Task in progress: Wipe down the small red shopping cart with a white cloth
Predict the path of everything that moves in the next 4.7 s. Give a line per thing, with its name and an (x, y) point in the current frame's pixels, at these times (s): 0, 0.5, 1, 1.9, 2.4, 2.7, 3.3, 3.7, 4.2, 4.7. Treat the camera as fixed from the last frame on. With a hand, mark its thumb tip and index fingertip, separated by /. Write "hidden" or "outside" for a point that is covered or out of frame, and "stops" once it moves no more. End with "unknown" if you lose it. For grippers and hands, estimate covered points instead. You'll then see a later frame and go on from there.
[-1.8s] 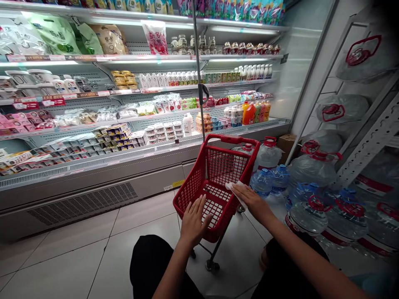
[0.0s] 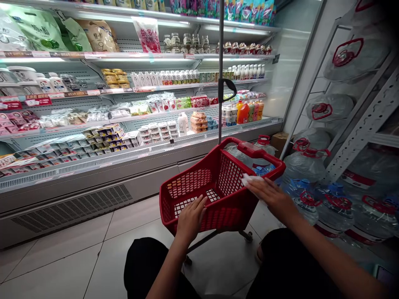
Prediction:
small red shopping cart: (216, 191) (213, 189) (209, 186) (205, 186) (210, 183) (210, 179) (210, 181) (209, 185) stops
white cloth: (251, 180) (241, 186) (247, 169) (218, 192) (236, 199) (233, 199) (246, 203) (236, 206) (250, 206) (212, 194)
left hand: (204, 208)/(208, 197) (206, 207)/(209, 196) (214, 207)/(211, 189) (209, 230)/(203, 200) (204, 218)/(204, 206) (210, 212)/(211, 200) (218, 212)/(217, 197) (226, 204)/(224, 192) (179, 183)/(181, 179) (191, 193)/(192, 181)
right hand: (268, 195)/(247, 184) (257, 201)/(239, 188) (257, 186)/(242, 169) (229, 209)/(211, 194) (250, 223)/(230, 203) (240, 223)/(226, 202) (252, 221)/(241, 201) (246, 225)/(234, 203) (252, 212)/(246, 195) (212, 204)/(208, 185)

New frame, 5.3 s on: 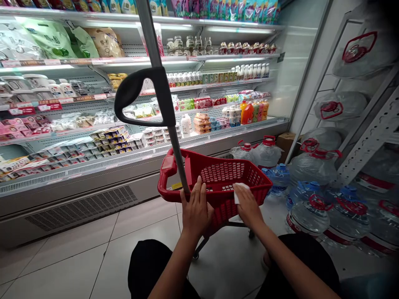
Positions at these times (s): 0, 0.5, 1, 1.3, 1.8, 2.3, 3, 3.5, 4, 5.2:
small red shopping cart: (216, 189) (218, 189) (218, 186) (219, 187) (217, 187) (220, 186) (219, 188) (216, 185) (209, 186) (208, 185)
white cloth: (239, 191) (237, 196) (234, 195) (232, 194) (220, 193) (208, 186) (229, 195) (260, 206) (243, 212) (222, 234)
left hand: (206, 203)/(207, 183) (206, 206)/(211, 187) (213, 209)/(215, 185) (212, 206)/(213, 185) (210, 206)/(211, 185) (213, 206)/(215, 186) (225, 209)/(227, 191) (222, 203)/(220, 187) (211, 203)/(205, 197) (221, 230)/(213, 207)
right hand: (239, 201)/(234, 183) (241, 203)/(233, 186) (213, 206)/(205, 189) (242, 212)/(229, 193) (230, 210)/(218, 193) (220, 207)/(211, 190) (236, 211)/(227, 192) (271, 226)/(260, 204) (265, 232)/(243, 212) (234, 242)/(210, 223)

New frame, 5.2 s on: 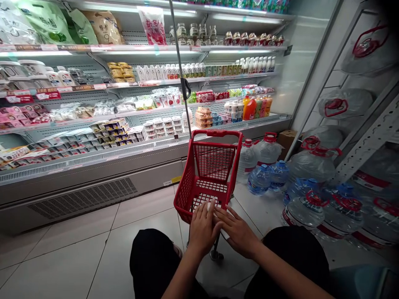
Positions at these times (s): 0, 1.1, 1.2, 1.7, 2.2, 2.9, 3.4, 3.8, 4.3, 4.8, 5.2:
small red shopping cart: (209, 178) (221, 181) (222, 182) (231, 183) (233, 182) (225, 181) (218, 179) (214, 181) (213, 175) stops
white cloth: (221, 224) (245, 178) (262, 169) (235, 197) (276, 173) (261, 172) (231, 191) (228, 191) (228, 204) (250, 195) (231, 209)
left hand: (220, 221)/(213, 199) (207, 210)/(200, 192) (205, 209)/(199, 191) (208, 209)/(202, 192) (209, 207)/(202, 190) (203, 204)/(195, 188) (227, 219)/(217, 196) (208, 227)/(205, 197) (220, 214)/(212, 192) (217, 213)/(216, 201) (224, 211)/(226, 194)
right hand: (232, 232)/(210, 214) (250, 189)/(242, 176) (269, 179)/(264, 164) (244, 208)/(229, 195) (274, 191)/(269, 175) (265, 188)/(257, 173) (230, 204)/(223, 191) (231, 202)/(222, 191) (229, 224)/(220, 209) (251, 212)/(247, 195) (228, 225)/(223, 208)

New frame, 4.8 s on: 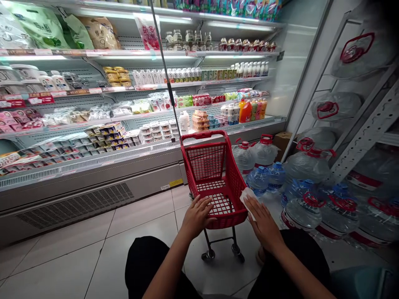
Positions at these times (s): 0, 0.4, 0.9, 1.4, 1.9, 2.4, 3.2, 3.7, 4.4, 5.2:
small red shopping cart: (213, 180) (211, 180) (212, 184) (217, 186) (216, 186) (219, 185) (223, 184) (224, 184) (223, 186) (216, 188)
white cloth: (247, 199) (229, 213) (251, 215) (262, 215) (243, 197) (212, 196) (223, 193) (213, 197) (241, 197) (225, 202)
left hand: (215, 218)/(213, 206) (222, 215)/(223, 198) (219, 207)/(218, 190) (207, 199)/(210, 185) (200, 193)/(200, 188) (202, 196)/(204, 182) (215, 200)/(216, 184) (213, 202)/(214, 185) (201, 198)/(207, 186) (196, 198)/(198, 186)
right hand: (249, 215)/(245, 199) (227, 230)/(221, 213) (249, 233)/(247, 213) (263, 222)/(260, 204) (242, 210)/(239, 193) (217, 212)/(211, 194) (227, 206)/(223, 189) (215, 198)/(208, 191) (246, 201)/(239, 197) (226, 212)/(224, 202)

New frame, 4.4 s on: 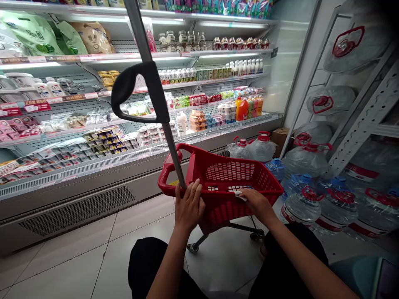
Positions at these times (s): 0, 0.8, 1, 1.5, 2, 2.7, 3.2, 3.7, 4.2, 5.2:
small red shopping cart: (221, 184) (215, 187) (215, 186) (216, 183) (213, 184) (211, 182) (209, 179) (208, 180) (204, 186) (209, 182)
white cloth: (239, 195) (224, 200) (239, 205) (206, 197) (262, 208) (239, 205) (234, 216) (228, 219) (220, 208) (215, 200)
left hand: (200, 197)/(205, 185) (195, 198)/(197, 186) (194, 198)/(196, 187) (201, 200)/(203, 184) (201, 196)/(200, 179) (212, 199)/(213, 182) (230, 214)/(222, 195) (224, 212)/(215, 193) (206, 216)/(203, 196) (206, 209)/(196, 192)
right hand: (245, 198)/(238, 195) (226, 210)/(224, 200) (246, 214)/(237, 196) (213, 206)/(203, 189) (272, 216)/(259, 198) (247, 212)/(234, 194) (254, 232)/(232, 221) (242, 240)/(225, 220) (241, 220)/(218, 211) (222, 210)/(209, 198)

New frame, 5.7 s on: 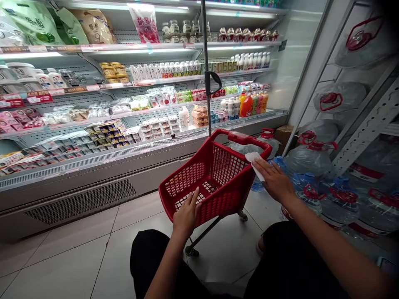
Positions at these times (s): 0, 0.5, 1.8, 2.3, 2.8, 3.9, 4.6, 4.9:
small red shopping cart: (212, 180) (208, 179) (203, 174) (207, 173) (209, 169) (208, 176) (211, 179) (214, 179)
white cloth: (254, 161) (248, 160) (219, 185) (230, 182) (223, 198) (251, 204) (226, 195) (261, 188)
left hand: (199, 203)/(198, 188) (199, 203)/(198, 188) (212, 209)/(210, 190) (208, 209)/(206, 189) (216, 205)/(216, 185) (208, 191)/(208, 178) (208, 198)/(217, 180) (199, 193)/(205, 179)
right hand: (265, 178)/(254, 161) (258, 175)/(246, 160) (225, 199)/(213, 186) (237, 195)/(226, 182) (227, 217)/(218, 198) (251, 208)/(245, 191) (229, 200)/(222, 183) (261, 194)/(258, 177)

